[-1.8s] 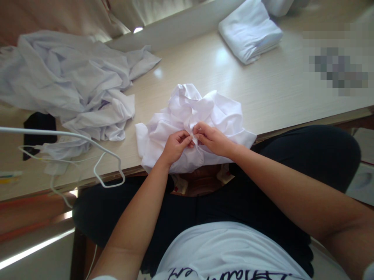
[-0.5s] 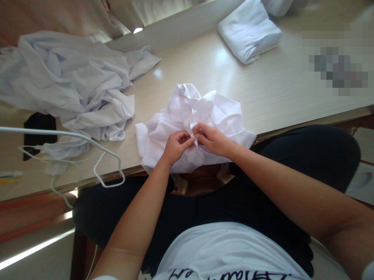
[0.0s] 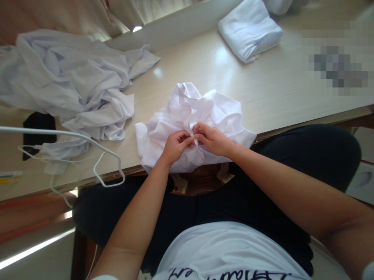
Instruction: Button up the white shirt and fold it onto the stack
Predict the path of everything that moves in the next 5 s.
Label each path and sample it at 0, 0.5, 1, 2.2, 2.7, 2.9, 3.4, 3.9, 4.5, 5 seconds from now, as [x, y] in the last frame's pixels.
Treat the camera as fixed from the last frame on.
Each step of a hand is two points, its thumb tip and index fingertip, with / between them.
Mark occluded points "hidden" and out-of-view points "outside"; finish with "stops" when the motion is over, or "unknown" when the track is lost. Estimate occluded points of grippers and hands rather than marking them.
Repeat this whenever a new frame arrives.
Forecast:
left hand: [195, 138]/[192, 142] [195, 139]/[192, 142] [195, 139]/[192, 143] [189, 136]/[187, 138] [188, 134]/[186, 138] [194, 138]/[190, 141] [206, 149]/[199, 149] [195, 141]/[191, 147] [191, 135]/[187, 145] [184, 129]/[182, 140]
right hand: [198, 137]/[196, 136] [198, 137]/[196, 137] [198, 137]/[196, 137] [198, 136]/[198, 139] [199, 136]/[200, 140] [199, 129]/[203, 133] [207, 116]/[212, 118] [207, 113]/[212, 116] [216, 146]/[221, 143] [223, 110]/[226, 118]

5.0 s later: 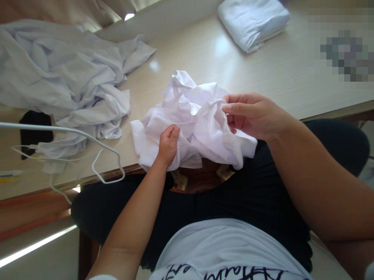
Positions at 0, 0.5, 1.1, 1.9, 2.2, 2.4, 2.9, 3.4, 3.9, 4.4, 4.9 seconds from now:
left hand: [180, 127]/[178, 138] [190, 121]/[185, 135] [189, 133]/[189, 133] [185, 134]/[184, 134] [189, 137]/[188, 138] [190, 138]/[187, 138] [187, 137]/[186, 137] [189, 138]/[187, 138] [188, 138]/[187, 137] stops
right hand: [221, 105]/[224, 114] [194, 132]/[197, 137] [193, 128]/[196, 131] [190, 132]/[191, 134] [190, 134]/[192, 137] [191, 134]/[192, 137] [192, 136]/[191, 137] stops

